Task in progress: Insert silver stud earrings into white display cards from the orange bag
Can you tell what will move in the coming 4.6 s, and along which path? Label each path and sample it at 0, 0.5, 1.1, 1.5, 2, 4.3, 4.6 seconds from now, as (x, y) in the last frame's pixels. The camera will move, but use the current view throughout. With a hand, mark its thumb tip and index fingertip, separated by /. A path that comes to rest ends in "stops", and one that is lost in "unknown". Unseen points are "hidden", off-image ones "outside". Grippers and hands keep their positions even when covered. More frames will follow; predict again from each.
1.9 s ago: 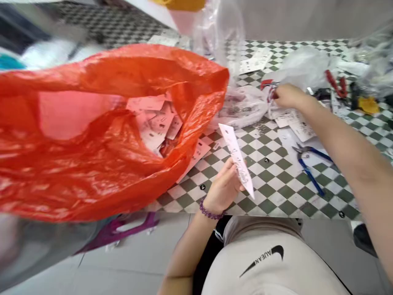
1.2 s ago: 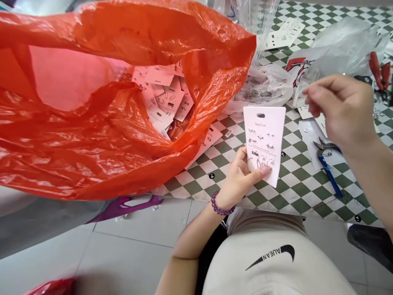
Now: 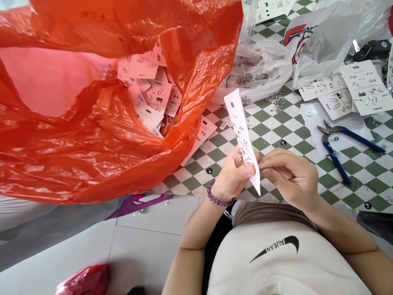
white earring display card: (243, 139) (248, 137) (251, 136) (245, 138) (252, 138) hidden outside
left hand: (257, 167)/(249, 161) (261, 162)/(257, 152) (262, 162)/(257, 153) (257, 162)/(254, 158) (262, 162)/(258, 153) unknown
right hand: (259, 170)/(255, 173) (271, 166)/(258, 173) (266, 164)/(256, 170) (258, 167)/(255, 162) (262, 165)/(258, 169) unknown

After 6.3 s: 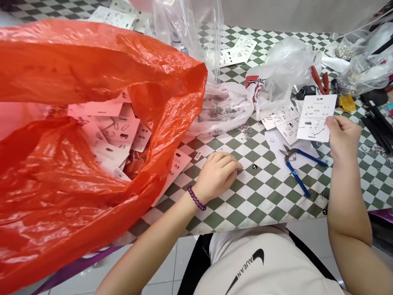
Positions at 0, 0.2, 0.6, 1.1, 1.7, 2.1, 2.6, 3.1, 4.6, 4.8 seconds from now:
white earring display card: (176, 167) (176, 167) (176, 167) (176, 167) (170, 177) (191, 178) (224, 163) (168, 121) (181, 129) (182, 129)
left hand: (233, 167)/(241, 168) (233, 166)/(242, 167) (232, 164)/(240, 163) (140, 144)/(145, 130) (97, 168)/(93, 157) (92, 163)/(89, 149) (215, 183)/(214, 184) (181, 141)/(185, 134) (186, 149)/(187, 129) (189, 150)/(188, 129)
right hand: (328, 117)/(324, 117) (347, 117)/(346, 110) (299, 134)/(294, 131) (236, 150)/(231, 151) (187, 165)/(179, 168) (208, 170)/(206, 173) (234, 152)/(227, 151) (231, 109)/(226, 111) (224, 102)/(218, 103) (230, 109)/(228, 107)

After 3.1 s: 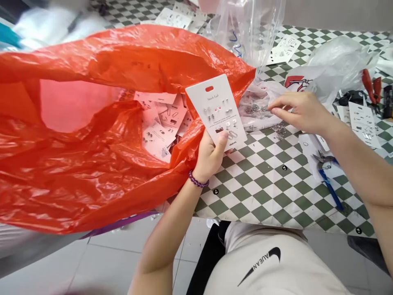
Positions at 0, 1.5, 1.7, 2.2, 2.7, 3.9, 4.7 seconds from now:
white earring display card: (216, 113) (226, 121) (227, 122) (276, 139) (271, 136) (280, 150) (284, 145)
white plastic bag with red print: (261, 105) (261, 105) (261, 105) (268, 104) (273, 82) (262, 104) (261, 108)
bunch of silver stud earrings: hidden hidden hidden hidden hidden (255, 119) (265, 105)
left hand: (226, 133)/(225, 127) (228, 140)/(230, 123) (230, 141)/(231, 122) (258, 142)/(259, 141) (262, 137)/(255, 138) (268, 152)/(264, 153) (265, 149)/(260, 151)
right hand: (272, 108)/(265, 110) (263, 102)/(255, 102) (265, 108)/(262, 106) (263, 86)/(264, 87) (283, 63)/(282, 40) (258, 123)/(252, 123) (260, 110)/(254, 106)

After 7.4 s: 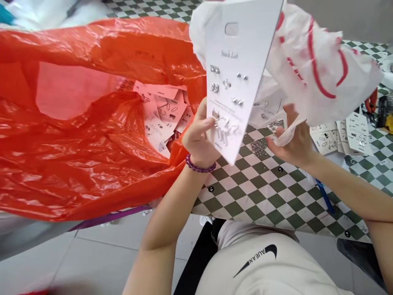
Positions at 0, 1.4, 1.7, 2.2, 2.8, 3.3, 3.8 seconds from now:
white earring display card: (236, 78) (213, 123) (194, 114) (181, 100) (187, 91) (215, 67) (233, 84)
white plastic bag with red print: (301, 66) (275, 134) (278, 149) (270, 164) (265, 172) (290, 135) (319, 89)
left hand: (219, 108)/(232, 91) (207, 121)/(226, 127) (192, 128)/(201, 132) (187, 118)/(190, 127) (192, 106)/(192, 125) (198, 102)/(211, 102) (230, 110)/(232, 112)
right hand: (266, 138)/(264, 125) (279, 128)/(274, 132) (279, 139)/(276, 141) (275, 145)/(276, 149) (291, 152)/(290, 158) unknown

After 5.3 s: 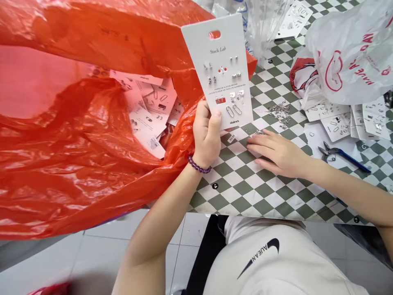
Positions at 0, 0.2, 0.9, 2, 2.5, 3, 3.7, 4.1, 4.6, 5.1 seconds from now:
white earring display card: (221, 73) (224, 73) (245, 83) (267, 97) (281, 110) (279, 110) (257, 120) (257, 119) (255, 118) (248, 123)
bunch of silver stud earrings: (260, 134) (270, 142) stops
left hand: (218, 109)/(221, 111) (219, 110)/(222, 112) (235, 117)/(237, 116) (255, 130)/(253, 126) (262, 140)/(262, 135) (264, 139)/(258, 137) (271, 150)/(260, 139) (268, 150)/(256, 142) (266, 149)/(255, 146) (260, 158)/(247, 149)
right hand: (256, 157)/(247, 147) (275, 149)/(274, 137) (266, 136)/(264, 136) (279, 145)/(275, 145) (284, 139)/(282, 136) (282, 141)/(283, 134) (284, 138)/(278, 140) (286, 128)/(282, 131) (281, 126)/(280, 129) (277, 132)/(277, 137)

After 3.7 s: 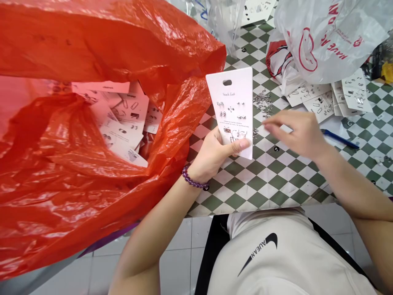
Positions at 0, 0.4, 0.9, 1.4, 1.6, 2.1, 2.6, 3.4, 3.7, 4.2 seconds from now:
white earring display card: (233, 113) (231, 112) (229, 112) (222, 118) (225, 122) (226, 123) (220, 130) (233, 122) (226, 123) (235, 122)
left hand: (252, 142)/(242, 133) (246, 143)/(237, 136) (245, 143)/(236, 140) (237, 152)/(228, 145) (243, 157)/(231, 150) (248, 159)/(238, 154) (253, 163)/(230, 153) (257, 159)/(247, 158) (253, 157)/(244, 158) (256, 159)/(251, 157)
right hand: (265, 128)/(260, 131) (270, 117)/(267, 121) (265, 115)/(265, 119) (259, 123)/(260, 128) (258, 144)/(253, 150) (254, 153)/(251, 153) (252, 157)/(252, 157) (259, 155)/(255, 157) (253, 155)/(250, 156) (259, 155)/(255, 156)

